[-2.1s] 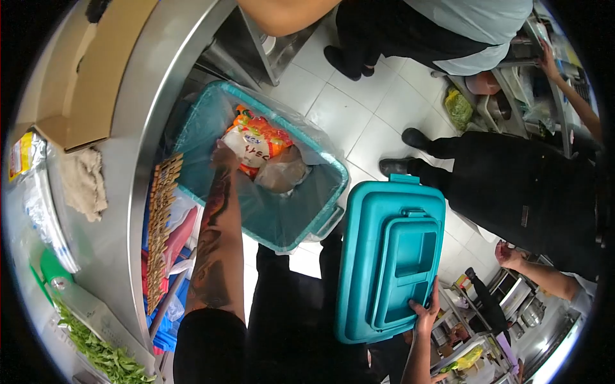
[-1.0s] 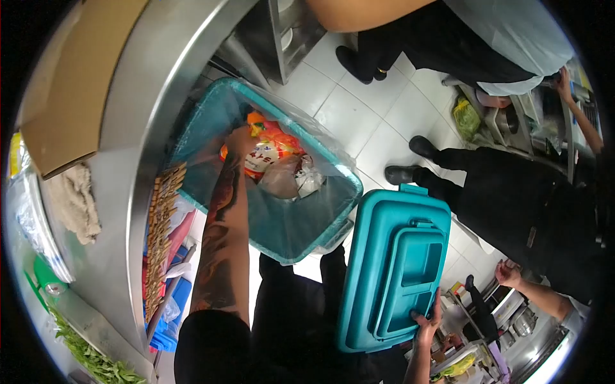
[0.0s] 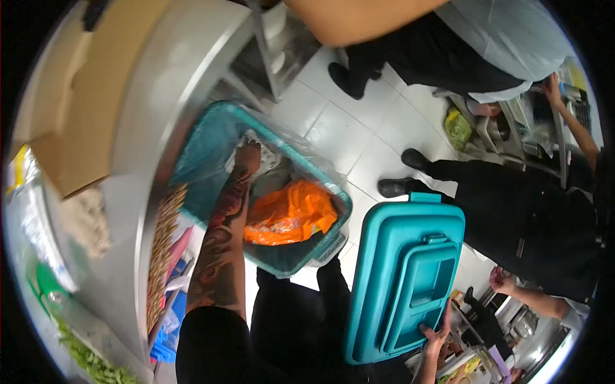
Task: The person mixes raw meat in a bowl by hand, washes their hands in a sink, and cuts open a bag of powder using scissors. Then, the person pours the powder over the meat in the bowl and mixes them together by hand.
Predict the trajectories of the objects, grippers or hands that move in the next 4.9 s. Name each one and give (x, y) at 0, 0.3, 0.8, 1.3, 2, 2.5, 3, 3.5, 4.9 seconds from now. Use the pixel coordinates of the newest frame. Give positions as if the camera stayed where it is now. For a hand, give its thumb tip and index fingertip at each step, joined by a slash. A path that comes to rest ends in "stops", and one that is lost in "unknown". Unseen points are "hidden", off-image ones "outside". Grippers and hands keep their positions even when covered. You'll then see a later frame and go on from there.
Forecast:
teal plastic lid: (406, 279) (386, 275) (354, 240) (262, 202) (242, 184) (228, 179) (228, 179) hidden hidden
teal storage bin with plastic liner: (258, 190) (258, 190) (258, 190) (260, 202) (255, 174) (237, 163) (237, 163) hidden hidden
printed clear plastic powder bag: (256, 156) (251, 158) (227, 212) (240, 365) (239, 371) outside outside outside hidden
left hand: (255, 156)/(255, 146) (261, 156)/(258, 146) (224, 235)/(212, 234) (238, 376)/(232, 367) outside/(238, 379) outside outside outside outside
right hand: (423, 327)/(449, 295) (416, 325)/(444, 290) (414, 287)/(436, 247) (291, 217)/(291, 176) (200, 216)/(183, 194) (312, 277)/(302, 265) (267, 335)/(272, 332) outside outside

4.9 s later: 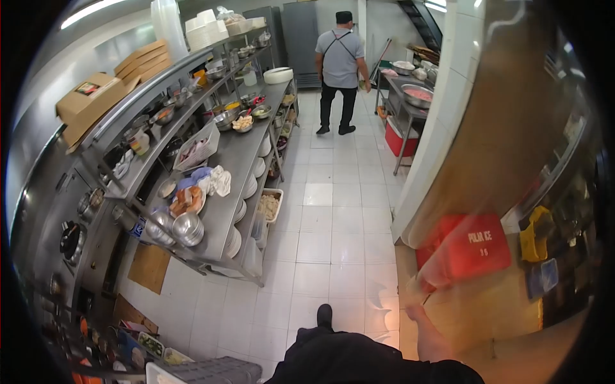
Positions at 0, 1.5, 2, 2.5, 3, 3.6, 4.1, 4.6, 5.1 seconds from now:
red-handled scissors: hidden (258, 81) (258, 92) (260, 70) (289, 94) (272, 55) (280, 56) (279, 49) (276, 51)
left hand: (268, 380)/(261, 381) (249, 111)/(249, 114) (238, 117)/(238, 119) stops
right hand: (404, 309)/(404, 309) (295, 115)/(294, 115) (253, 101)/(256, 102) (256, 75)/(257, 74) (290, 103)/(289, 104) (276, 61)/(275, 58) (280, 62)/(281, 59) (283, 51)/(284, 50) (288, 41)/(285, 48)

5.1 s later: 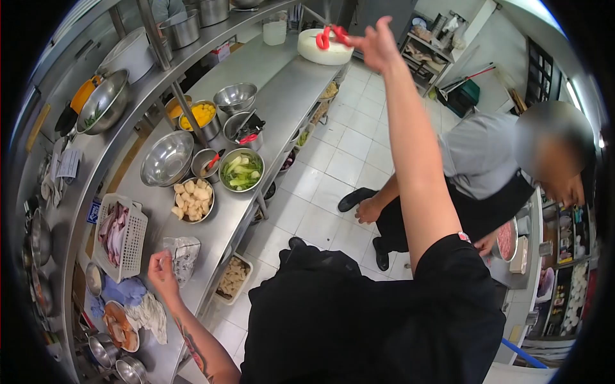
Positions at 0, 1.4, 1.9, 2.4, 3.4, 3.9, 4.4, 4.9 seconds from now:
printed clear plastic powder bag: (182, 259) (191, 258) (178, 257) (173, 263) (170, 266) stops
red-handled scissors: (327, 31) (306, 66) (204, 226) (203, 225) (162, 230) (157, 236) (156, 245) (155, 249)
left hand: (168, 252)/(168, 254) (181, 259)/(180, 258) (159, 247)/(159, 248) (150, 250)/(149, 250) stops
right hand: (382, 15)/(362, 28) (339, 80)/(311, 74) (236, 216)/(220, 227) (221, 236)/(210, 227) (191, 226)/(173, 212) (187, 233)/(166, 219) (182, 236)/(164, 227) (181, 241)/(164, 229)

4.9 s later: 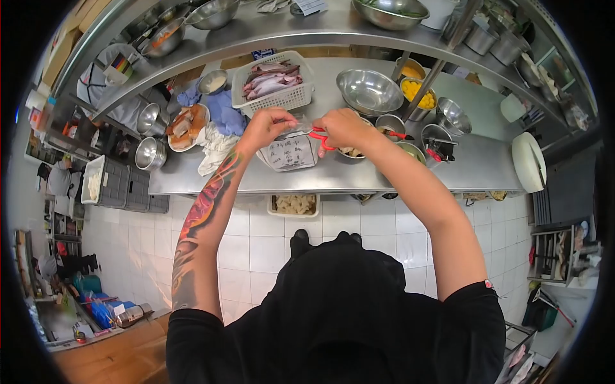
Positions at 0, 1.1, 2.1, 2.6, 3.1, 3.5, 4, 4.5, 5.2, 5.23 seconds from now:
printed clear plastic powder bag: (289, 152) (285, 148) (286, 146) (293, 150) (293, 150) (293, 150) (286, 148) (307, 173) (486, 271) (491, 276)
red-handled scissors: (308, 132) (302, 126) (294, 123) (420, 166) (445, 148) (448, 134) stops
clear plastic strip: hidden hidden (263, 106) (263, 111) (252, 120) (255, 116) (260, 117) (290, 150) (468, 330) (472, 334)
left hand: (293, 122)/(294, 120) (282, 118)/(281, 113) (270, 103)/(268, 101) (265, 105)/(267, 105) (256, 111)/(256, 113) (256, 109)/(259, 112) (259, 122)/(260, 122) (285, 154)/(289, 151) (501, 245)/(498, 252) (507, 251)/(504, 258)
right hand: (324, 150)/(323, 128) (315, 147)/(311, 120) (306, 142)/(307, 121) (410, 169)/(417, 160) (453, 142)/(452, 139) (375, 143)/(375, 126) (293, 167)/(297, 137) (311, 190)/(319, 164) (474, 292)/(482, 264) (479, 294)/(485, 268)

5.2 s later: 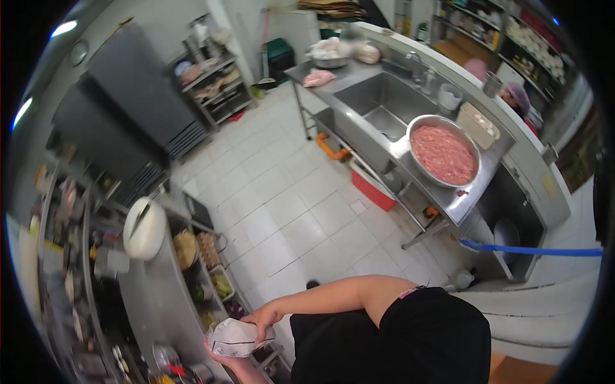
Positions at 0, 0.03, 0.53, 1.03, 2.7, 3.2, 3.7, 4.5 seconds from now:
printed clear plastic powder bag: (236, 338) (237, 327) (332, 145) (440, 129) hidden hidden hidden (146, 169)
clear plastic strip: (300, 331) (303, 317) (338, 116) hidden hidden hidden hidden hidden
left hand: (206, 336)/(214, 323) (204, 322)/(214, 310) (328, 108)/(324, 116) (465, 104)/(468, 111) unknown
right hand: (262, 341)/(237, 328) (261, 329)/(238, 319) (353, 148)/(333, 152) (450, 160)/(442, 150) unknown

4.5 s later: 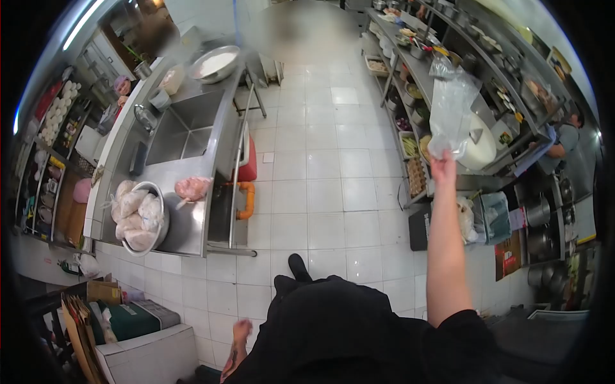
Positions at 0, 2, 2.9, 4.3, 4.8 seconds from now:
printed clear plastic powder bag: (452, 110) (499, 213) hidden hidden hidden
left hand: (249, 320)/(249, 319) (309, 295)/(303, 298) (304, 224)/(298, 227) (162, 353)/(163, 350) unknown
right hand: (446, 146)/(445, 140) (404, 240)/(400, 238) (411, 226)/(410, 225) unknown

